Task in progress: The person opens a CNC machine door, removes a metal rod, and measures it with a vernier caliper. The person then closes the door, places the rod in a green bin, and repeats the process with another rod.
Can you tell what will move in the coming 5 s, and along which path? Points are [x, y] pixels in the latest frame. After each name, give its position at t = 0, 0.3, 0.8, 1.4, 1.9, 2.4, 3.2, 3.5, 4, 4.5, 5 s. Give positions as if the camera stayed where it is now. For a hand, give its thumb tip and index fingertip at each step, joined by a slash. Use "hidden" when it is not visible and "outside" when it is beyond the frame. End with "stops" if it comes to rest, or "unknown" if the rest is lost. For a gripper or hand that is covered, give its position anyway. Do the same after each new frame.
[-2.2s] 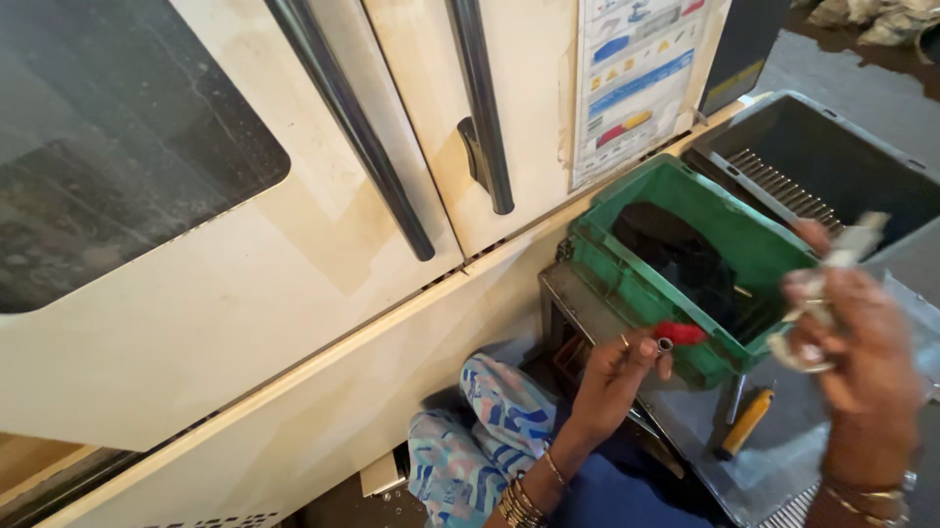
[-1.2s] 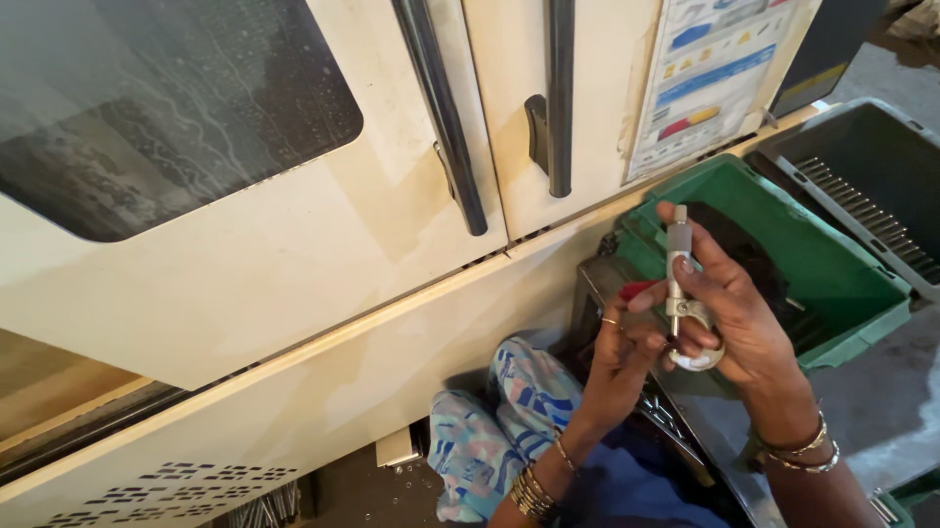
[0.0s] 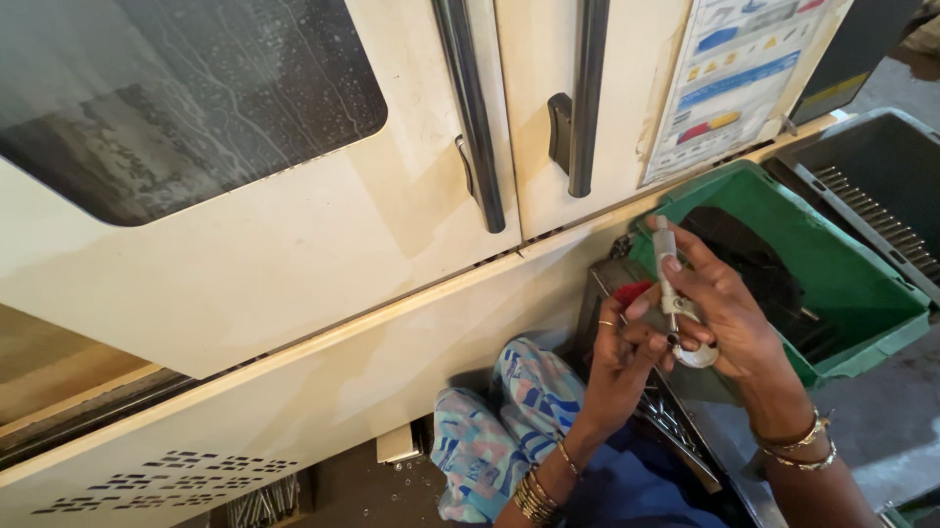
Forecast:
silver micrometer: [674, 296] [675, 295] [671, 294] [668, 296] [666, 299] [661, 297] [667, 293] [668, 294] [674, 299] [679, 309] [684, 317]
short steel tube: [673, 339] [673, 339] [670, 335] [670, 336] [671, 339] [669, 337] [672, 334] [673, 334] [675, 341] [675, 355] [675, 365]
left hand: [661, 337]/[647, 299] [659, 337]/[645, 301] [659, 334]/[642, 292] [659, 333]/[640, 290] [659, 337]/[638, 291] [657, 334]/[642, 295] [661, 332]/[648, 297] [661, 332]/[649, 298] [665, 339]/[641, 295] [670, 351]/[640, 296] [676, 362]/[652, 295]
right hand: [675, 262]/[653, 227] [691, 252]/[651, 227] [682, 251]/[651, 227] [666, 259]/[641, 235] [663, 260]/[635, 234] [661, 260]/[635, 229] [663, 260]/[637, 229] [663, 258]/[636, 231] [677, 260]/[649, 240] [717, 262]/[660, 242] [727, 268]/[667, 244]

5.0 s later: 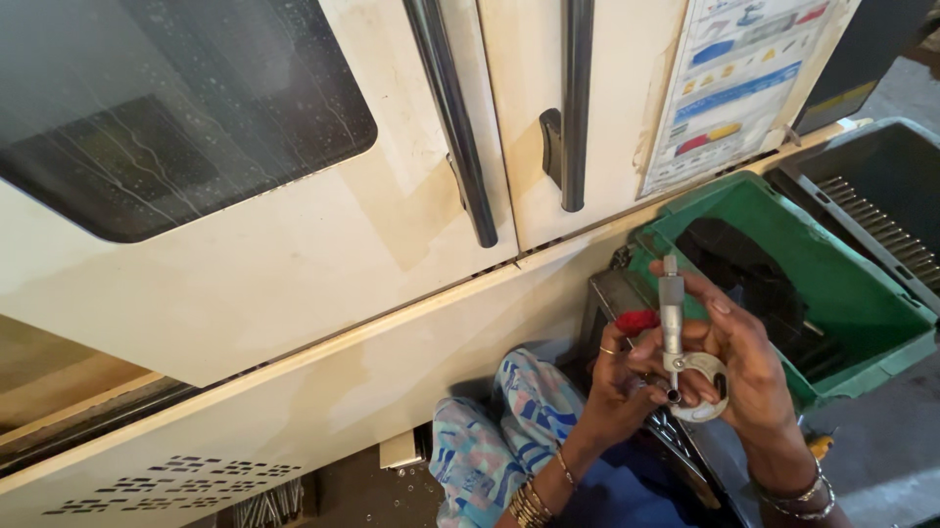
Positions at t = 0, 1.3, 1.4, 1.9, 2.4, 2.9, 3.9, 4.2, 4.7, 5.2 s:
silver micrometer: [679, 348] [670, 341] [670, 341] [678, 338] [679, 338] [680, 337] [773, 348] outside [920, 375] [912, 387]
short steel tube: [671, 395] [661, 386] [661, 385] [669, 381] [667, 381] [670, 379] [645, 360] [647, 353] [660, 343] [647, 355]
left hand: [672, 393]/[647, 320] [655, 384]/[646, 322] [656, 379]/[642, 317] [660, 377]/[652, 319] [658, 375]/[651, 321] [661, 375]/[649, 313] [667, 373]/[665, 329] [631, 332]/[664, 328] [656, 328]/[675, 316] [648, 331]/[674, 334]
right hand: [723, 299]/[662, 270] [706, 305]/[659, 268] [704, 304]/[659, 267] [714, 300]/[668, 266] [713, 300]/[665, 268] [704, 296]/[667, 267] [812, 320]/[765, 281] outside [912, 338]/[917, 350] [936, 346]/[934, 348]

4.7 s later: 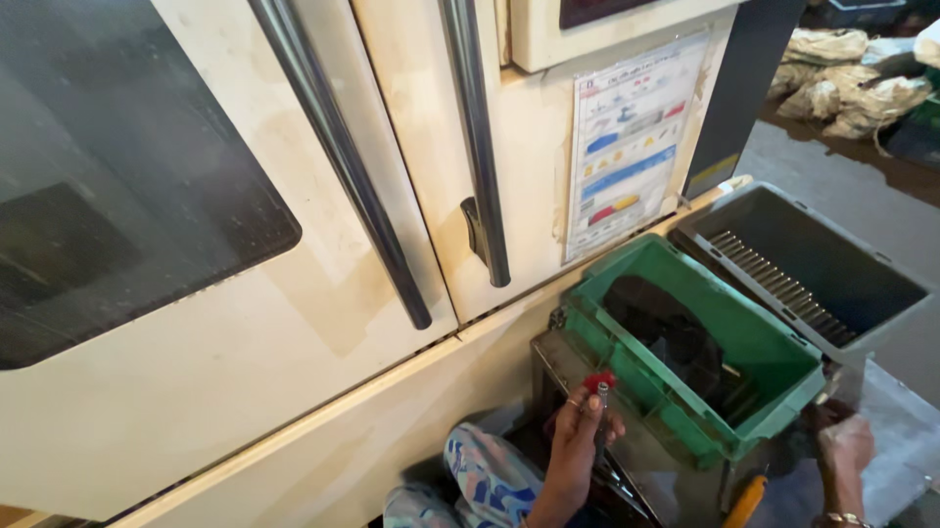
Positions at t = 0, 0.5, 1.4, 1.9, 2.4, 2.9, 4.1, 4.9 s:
silver micrometer: [825, 411] [820, 423] [810, 437] [803, 447] stops
short steel tube: [601, 411] [591, 425] [615, 419] [636, 382] [625, 366] [635, 358] outside [851, 448]
left hand: [595, 397]/[611, 382] [588, 400]/[613, 399] [636, 412]/[643, 390] [593, 389]/[576, 348] [416, 268]/[335, 251] [412, 221]/[390, 206] [402, 230]/[366, 214] [404, 236]/[370, 223]
right hand: [812, 378]/[818, 387] [831, 384]/[830, 385] [765, 392]/[762, 372] [644, 392]/[633, 370] [633, 374]/[621, 366] [631, 377]/[632, 354] outside [782, 454]/[807, 451]

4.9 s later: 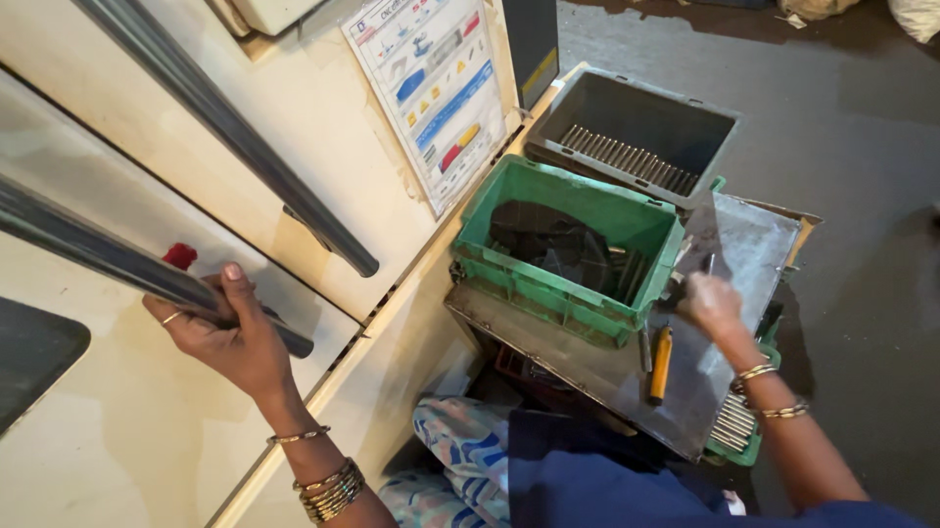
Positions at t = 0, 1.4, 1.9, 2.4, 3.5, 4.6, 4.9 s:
short steel tube: [645, 348] [664, 258] [646, 313] [614, 390] [555, 261] [558, 273] [557, 273]
left hand: [230, 262]/[185, 263] [235, 266]/[185, 259] [240, 264]/[188, 255] [246, 252]/[207, 244] stops
right hand: [669, 296]/[685, 285] [663, 268]/[677, 243] [635, 328]/[656, 304] [672, 441]/[668, 401] [563, 269]/[568, 241] [575, 273]/[563, 251] [576, 274]/[562, 253]

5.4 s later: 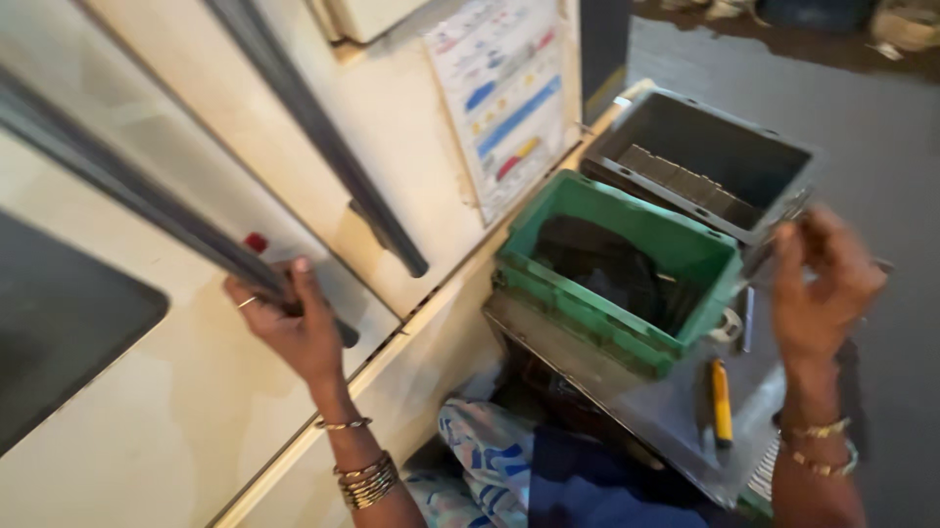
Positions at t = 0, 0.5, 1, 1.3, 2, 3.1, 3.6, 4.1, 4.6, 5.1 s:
short steel tube: [774, 235] [771, 317] [765, 313] [765, 313] hidden hidden hidden hidden hidden hidden
cream sliding machine door with window: [139, 334] [139, 334] [139, 334] [139, 334] [139, 334] outside outside outside outside outside
left hand: [300, 258]/[256, 247] [298, 260]/[251, 256] [290, 249]/[246, 240] [269, 226]/[221, 226] [276, 217]/[249, 221] [129, 324]/[91, 334] outside outside outside outside
right hand: [786, 231]/[795, 213] [772, 299]/[771, 287] [623, 270]/[630, 238] [625, 298]/[601, 268] [623, 308]/[615, 257] [591, 271]/[584, 244] unknown

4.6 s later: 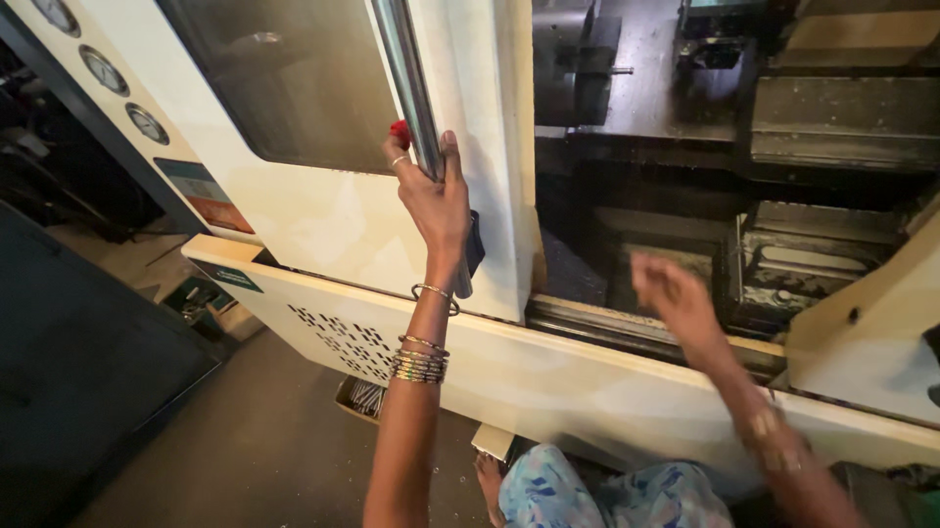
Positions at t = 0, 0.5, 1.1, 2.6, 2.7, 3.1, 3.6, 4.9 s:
cream sliding machine door with window: [345, 154] [339, 130] [340, 135] [340, 135] [340, 135] [340, 135] [345, 164] [522, 179]
thin steel rod stock: [621, 70] [620, 68] [632, 75] [644, 76] stops
left hand: [447, 136]/[412, 127] [434, 137]/[404, 129] [432, 141]/[408, 137] [421, 157]/[395, 154] [421, 157]/[394, 153] [417, 166]/[386, 157] [412, 178]/[380, 175] [627, 241]/[579, 209]
right hand: [638, 277]/[634, 258] [623, 37]/[617, 58] [624, 44]/[619, 52] [639, 49]/[639, 54] [638, 49]/[638, 53] [616, 133]/[608, 135] outside [806, 509]/[840, 504]

